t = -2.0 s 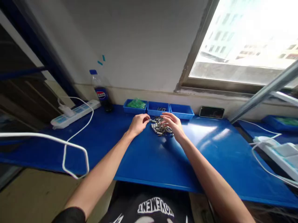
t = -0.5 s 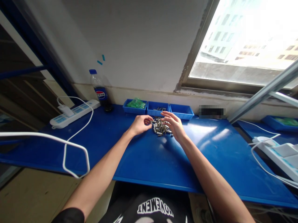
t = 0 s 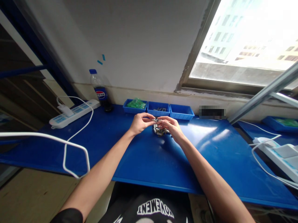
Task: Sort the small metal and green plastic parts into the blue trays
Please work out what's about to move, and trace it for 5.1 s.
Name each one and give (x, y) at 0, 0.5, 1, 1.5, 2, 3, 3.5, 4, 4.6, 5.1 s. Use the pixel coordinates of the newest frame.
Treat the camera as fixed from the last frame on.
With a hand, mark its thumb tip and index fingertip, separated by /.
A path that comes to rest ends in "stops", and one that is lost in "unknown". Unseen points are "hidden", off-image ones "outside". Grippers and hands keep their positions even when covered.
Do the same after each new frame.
left hand: (157, 123)/(155, 119) (159, 124)/(156, 121) (153, 131)/(155, 127) (153, 121)/(152, 117) (158, 124)/(152, 116) (152, 124)/(153, 122) (158, 121)/(154, 119) (153, 125)/(156, 122) (153, 119)/(152, 120) (157, 118)/(155, 118)
right hand: (161, 121)/(158, 119) (159, 123)/(157, 121) (165, 119)/(166, 109) (165, 119)/(164, 114) (159, 124)/(156, 121) (165, 118)/(164, 114) (160, 123)/(158, 120) (167, 116)/(166, 109) (166, 118)/(163, 114) (162, 122)/(158, 117)

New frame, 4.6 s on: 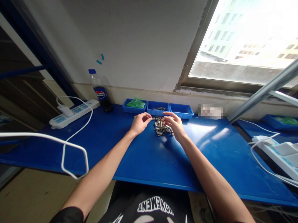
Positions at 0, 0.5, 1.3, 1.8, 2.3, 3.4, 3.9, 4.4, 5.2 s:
left hand: (153, 118)/(152, 119) (156, 117)/(155, 118) (155, 127)/(157, 126) (153, 120)/(153, 117) (158, 120)/(152, 107) (156, 130)/(157, 128) (156, 130)/(157, 128) (156, 121)/(154, 119) (159, 134)/(158, 132)
right hand: (165, 117)/(163, 114) (161, 121)/(158, 116) (170, 113)/(166, 108) (168, 114)/(164, 112) (164, 116)/(158, 117) (169, 114)/(165, 110) (169, 114)/(164, 112) (161, 120)/(159, 119) (165, 118)/(164, 110)

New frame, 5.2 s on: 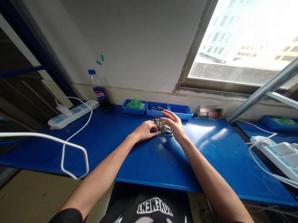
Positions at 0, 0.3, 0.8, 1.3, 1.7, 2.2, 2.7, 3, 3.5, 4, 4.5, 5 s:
left hand: (159, 134)/(158, 133) (157, 132)/(156, 130) (159, 122)/(156, 122) (157, 127)/(156, 128) (155, 130)/(156, 131) (157, 126)/(157, 125) (158, 124)/(157, 122) (157, 123)/(155, 122) (158, 121)/(155, 119) (158, 119)/(155, 120) (157, 120)/(155, 122) (153, 128)/(154, 127)
right hand: (164, 118)/(164, 111) (165, 118)/(164, 111) (162, 119)/(160, 116) (162, 119)/(160, 116) (164, 119)/(163, 113) (164, 118)/(163, 115) (160, 122)/(158, 121) (171, 114)/(169, 113) (161, 120)/(160, 118) (160, 122)/(159, 120) (159, 123)/(159, 122) (170, 116)/(170, 112)

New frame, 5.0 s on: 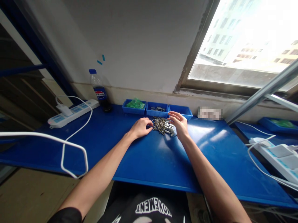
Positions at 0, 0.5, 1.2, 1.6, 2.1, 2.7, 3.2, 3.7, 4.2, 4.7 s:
left hand: (152, 128)/(153, 128) (149, 126)/(152, 126) (161, 122)/(161, 118) (151, 124)/(153, 121) (153, 126)/(152, 125) (148, 123)/(148, 125) (152, 122)/(153, 122) (156, 123)/(155, 123) (153, 117)/(157, 111) (151, 116)/(151, 111)
right hand: (170, 116)/(170, 112) (168, 117)/(167, 115) (163, 120)/(161, 119) (170, 116)/(171, 110) (170, 116)/(169, 112) (169, 116)/(168, 113) (163, 119)/(162, 116) (163, 119)/(162, 118) (171, 119)/(173, 112) (166, 120)/(168, 112)

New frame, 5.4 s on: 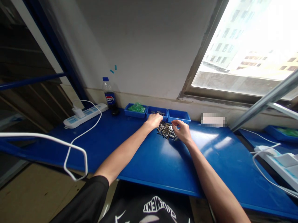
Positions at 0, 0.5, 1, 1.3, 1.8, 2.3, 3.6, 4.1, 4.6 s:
left hand: (157, 123)/(161, 122) (153, 121)/(159, 120) (165, 124)/(167, 118) (164, 123)/(164, 120) (153, 123)/(157, 124) (154, 123)/(157, 124) (157, 124)/(160, 120) (155, 124)/(157, 125) (153, 120)/(156, 119)
right hand: (173, 125)/(171, 123) (172, 125)/(169, 124) (167, 124)/(166, 122) (170, 122)/(169, 121) (174, 120)/(175, 116) stops

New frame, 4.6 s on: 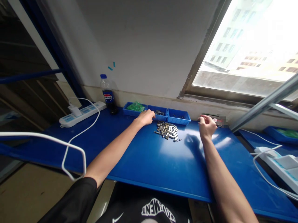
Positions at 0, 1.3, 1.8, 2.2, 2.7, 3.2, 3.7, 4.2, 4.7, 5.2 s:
left hand: (152, 120)/(155, 119) (157, 123)/(160, 122) (157, 123)/(159, 122) (157, 124)/(158, 123) (158, 124)/(158, 123) (157, 125)/(160, 123) (156, 124)/(160, 123) (156, 124)/(160, 122) (153, 123)/(158, 123) (158, 121)/(161, 119)

